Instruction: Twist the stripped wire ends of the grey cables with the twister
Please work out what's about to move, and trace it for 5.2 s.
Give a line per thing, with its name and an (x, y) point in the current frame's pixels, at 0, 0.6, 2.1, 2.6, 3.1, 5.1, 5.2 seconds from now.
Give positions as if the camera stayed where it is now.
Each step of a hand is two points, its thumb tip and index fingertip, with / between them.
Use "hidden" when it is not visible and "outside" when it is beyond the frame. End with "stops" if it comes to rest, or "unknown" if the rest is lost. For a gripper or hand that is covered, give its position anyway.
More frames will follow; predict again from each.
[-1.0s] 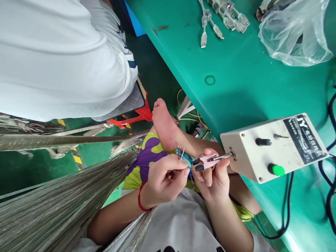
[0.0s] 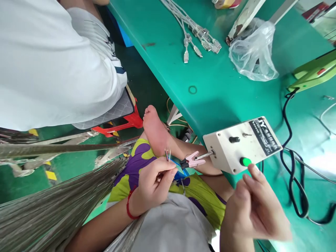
grey cable with stripped wire ends: (170, 165) (162, 168) (172, 166) (169, 168) (167, 194) hidden hidden
left hand: (173, 169)/(175, 170) (168, 172)/(168, 172) (175, 170)/(176, 174) (173, 170)/(174, 175) (167, 205)/(174, 200) (168, 186)/(167, 185) (164, 190)/(165, 188)
right hand: (231, 182)/(238, 176) (199, 186)/(195, 181) (201, 167)/(172, 172) (230, 173)/(239, 157) (189, 199)/(183, 187) (153, 167)/(147, 165) (163, 169)/(159, 168)

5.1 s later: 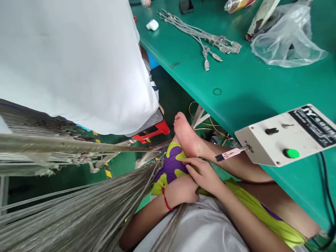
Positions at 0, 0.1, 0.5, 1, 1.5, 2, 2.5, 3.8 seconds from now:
grey cable with stripped wire ends: hidden hidden hidden (213, 178) (205, 170) (203, 173) (202, 170) (199, 168)
left hand: (202, 184)/(201, 182) (198, 188)/(199, 186) (196, 189)/(192, 188) (207, 192)/(195, 192) (212, 172)/(211, 168) (208, 168)/(206, 173) (208, 169)/(204, 173) (203, 163)/(200, 171)
right hand: (187, 164)/(181, 162) (196, 166)/(191, 166) (206, 169)/(203, 171) (219, 167)/(207, 171) (205, 170)/(210, 186) (201, 172)/(204, 185) (201, 171)/(207, 185) (198, 170)/(196, 178)

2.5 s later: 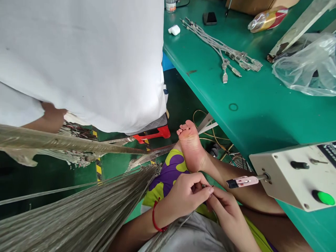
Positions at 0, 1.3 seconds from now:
left hand: (213, 190)/(208, 194) (210, 184)/(205, 192)
right hand: (204, 190)/(208, 208) (201, 189)/(197, 196)

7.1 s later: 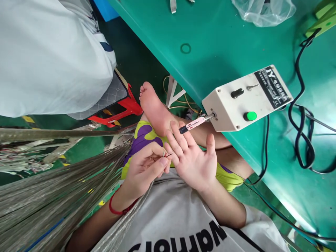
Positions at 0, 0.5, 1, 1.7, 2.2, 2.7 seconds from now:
grey cable with stripped wire ends: (164, 157) (167, 149) (169, 145) (172, 147) (174, 146) (176, 146)
left hand: (167, 157)/(164, 164) (170, 149)/(166, 152) (171, 145)/(165, 151) (172, 154)/(170, 154) (185, 102)/(183, 96) (178, 148)/(177, 155)
right hand: (210, 130)/(182, 124) (209, 125)/(184, 119) (179, 138)/(172, 140) (173, 140)/(170, 151) unknown

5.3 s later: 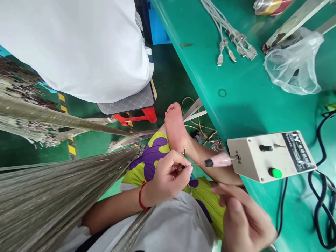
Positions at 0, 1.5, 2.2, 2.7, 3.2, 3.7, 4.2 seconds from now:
grey cable with stripped wire ends: (186, 165) (196, 165) (193, 166) (197, 190) (194, 183) (198, 188) (196, 186)
left hand: (192, 168)/(186, 170) (202, 168)/(198, 170) (198, 168)/(191, 170) (199, 194)/(200, 197) (197, 189)/(199, 189) (202, 191)/(198, 195) (195, 189)/(197, 191)
right hand: (221, 194)/(221, 184) (234, 165)/(198, 165) unknown

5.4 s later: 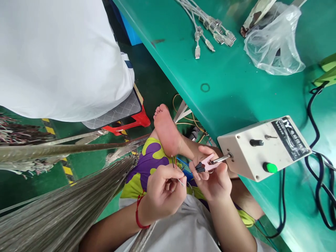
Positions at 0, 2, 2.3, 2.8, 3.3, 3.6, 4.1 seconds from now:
grey cable with stripped wire ends: (177, 178) (179, 184) (189, 190) (191, 191) (188, 189) (185, 184) (185, 172)
left hand: (185, 178)/(183, 179) (186, 187)/(186, 188) (193, 191)/(195, 194) (193, 190)/(199, 194) (191, 189)/(194, 193) (190, 185)/(192, 186) (191, 173)/(190, 173)
right hand: (221, 162)/(200, 149) (220, 200)/(216, 189) (199, 188)/(198, 188) (197, 184)/(196, 187) (219, 167)/(200, 163) (228, 163)/(206, 151) (225, 158)/(202, 155)

